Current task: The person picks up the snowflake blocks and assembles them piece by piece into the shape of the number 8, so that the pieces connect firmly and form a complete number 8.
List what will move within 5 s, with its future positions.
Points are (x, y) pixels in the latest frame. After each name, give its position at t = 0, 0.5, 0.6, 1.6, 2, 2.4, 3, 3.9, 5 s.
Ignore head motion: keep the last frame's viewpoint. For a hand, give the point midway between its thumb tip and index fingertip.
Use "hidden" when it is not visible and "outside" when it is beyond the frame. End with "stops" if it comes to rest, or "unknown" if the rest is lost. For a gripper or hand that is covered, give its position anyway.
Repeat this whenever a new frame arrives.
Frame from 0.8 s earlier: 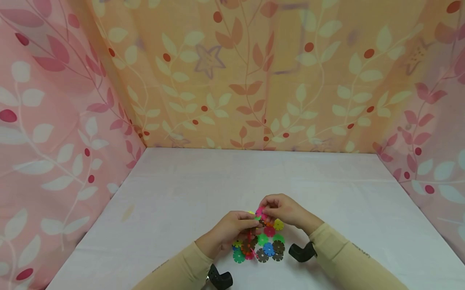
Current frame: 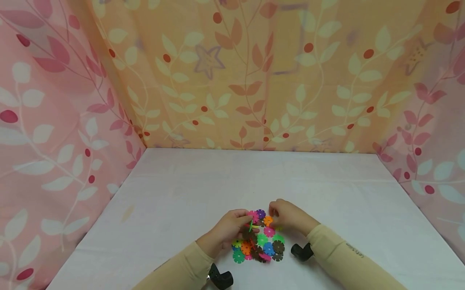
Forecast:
orange snowflake block: (268, 221) (267, 222) (268, 221) (261, 214) (259, 215) (259, 215) (263, 214) (263, 212) (265, 208)
right hand: (270, 223) (267, 223) (267, 222) (259, 217) (260, 219) (259, 219) (263, 218) (264, 215) (264, 211)

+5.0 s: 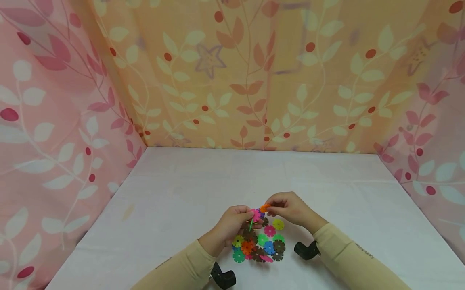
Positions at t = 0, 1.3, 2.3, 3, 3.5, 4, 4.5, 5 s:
orange snowflake block: (265, 208) (269, 210) (274, 213) (277, 214) stops
yellow snowflake block: (278, 225) (278, 225) (278, 221) (265, 213) stops
right hand: (264, 211) (268, 214) (276, 223) (264, 217) stops

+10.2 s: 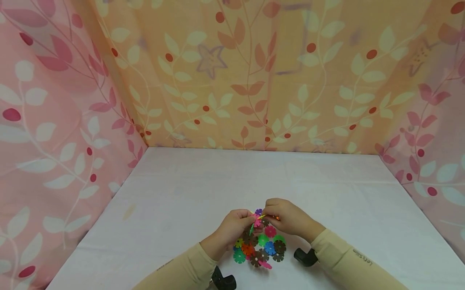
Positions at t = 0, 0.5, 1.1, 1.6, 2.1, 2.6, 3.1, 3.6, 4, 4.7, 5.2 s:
pink snowflake block: (256, 221) (258, 224) (253, 221) (254, 223) (255, 223) (255, 223) (256, 224) (256, 225) (256, 226) (255, 231) (253, 231)
yellow snowflake block: (263, 216) (265, 219) (277, 217) stops
magenta snowflake block: (271, 232) (271, 232) (271, 232) (270, 231) (265, 219) (264, 217) (263, 217) (262, 219) (261, 220) (258, 222) (248, 229)
right hand: (262, 223) (265, 222) (276, 215) (270, 233) (264, 224) (262, 221) (263, 221) (262, 222) (261, 225) (258, 223) (264, 227)

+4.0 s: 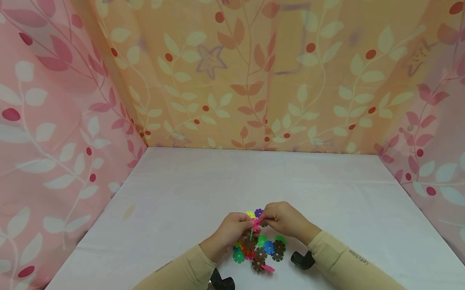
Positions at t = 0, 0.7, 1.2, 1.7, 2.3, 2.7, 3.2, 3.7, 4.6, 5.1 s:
magenta snowflake block: (260, 220) (257, 221) (247, 229) (247, 229) (247, 231) (248, 230) (250, 229) (249, 228) (250, 228) (252, 230)
right hand: (260, 224) (258, 222) (264, 226) (261, 221) (261, 216) (260, 215) (259, 214) (258, 212) (259, 211) (259, 215)

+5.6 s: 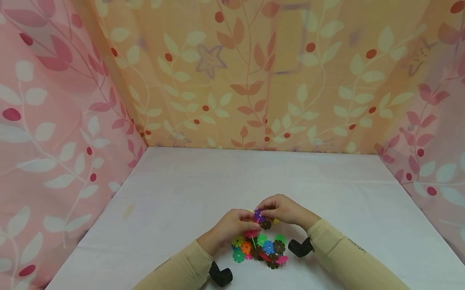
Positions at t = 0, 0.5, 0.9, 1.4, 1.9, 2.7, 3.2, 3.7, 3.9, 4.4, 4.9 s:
pink snowflake block: (254, 234) (249, 237) (249, 239) (249, 240) (250, 241) (250, 243) (250, 243) (250, 245) (250, 245) (248, 247) (249, 253)
orange snowflake block: hidden (276, 213) (276, 213) hidden hidden (276, 213) (272, 213) (264, 211) (261, 212) (259, 217) (254, 219)
yellow snowflake block: (275, 221) (273, 217) (270, 212) (260, 212) (259, 216) (256, 217) (256, 217) (256, 217) (256, 217) (254, 221) (248, 225)
magenta snowflake block: (250, 231) (246, 233) (245, 235) (246, 236) (247, 237) (248, 237) (247, 237) (247, 237) (247, 237) (246, 239) (244, 247)
purple snowflake block: (259, 217) (255, 218) (252, 218) (253, 218) (255, 220) (250, 228) (249, 228) (250, 229) (250, 229) (249, 231) (244, 234)
right hand: (257, 217) (270, 219) (269, 218) (259, 217) (259, 219) (275, 215) (273, 215) (265, 213) (262, 213) (258, 218) (265, 222)

